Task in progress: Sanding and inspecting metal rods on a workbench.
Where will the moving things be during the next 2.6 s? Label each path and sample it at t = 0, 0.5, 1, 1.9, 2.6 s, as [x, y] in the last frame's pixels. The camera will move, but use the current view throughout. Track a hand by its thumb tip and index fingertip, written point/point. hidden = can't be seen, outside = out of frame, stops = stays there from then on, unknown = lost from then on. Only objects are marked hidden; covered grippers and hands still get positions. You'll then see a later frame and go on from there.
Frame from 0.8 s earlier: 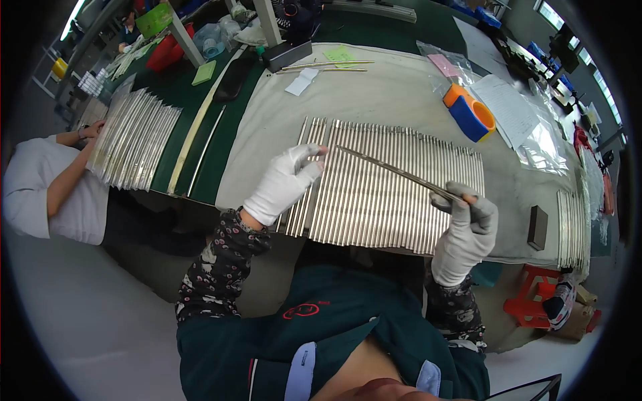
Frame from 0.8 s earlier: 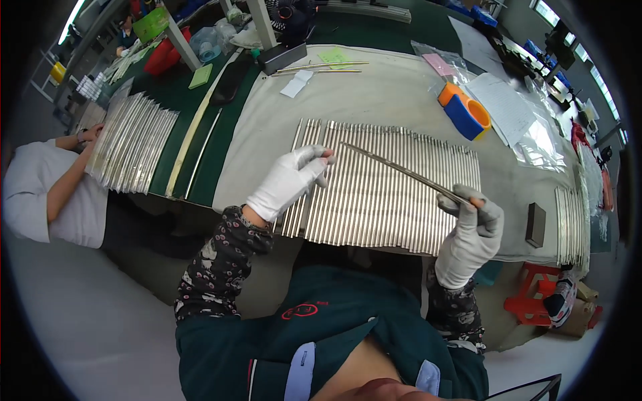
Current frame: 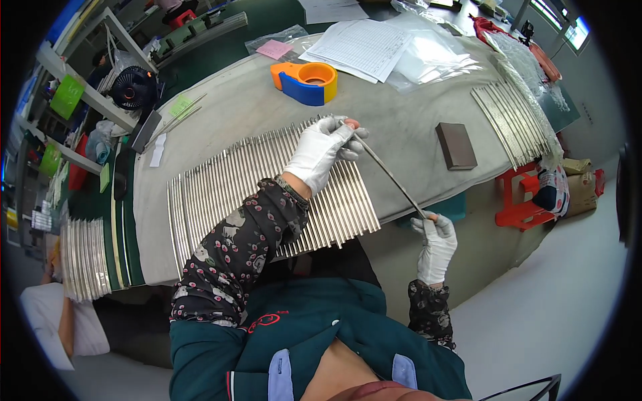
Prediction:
dark brown sanding block: [455, 146] [455, 146] [401, 152] [414, 144] [371, 163]
left hand: [350, 121]/[354, 125] [349, 131]/[352, 139] [350, 131]/[352, 139] [354, 134]/[353, 141] [348, 136]/[350, 140]
right hand: [430, 221]/[431, 216] [445, 182]/[465, 166] [400, 171]/[406, 140] [395, 165]/[396, 136] [380, 183]/[378, 153]

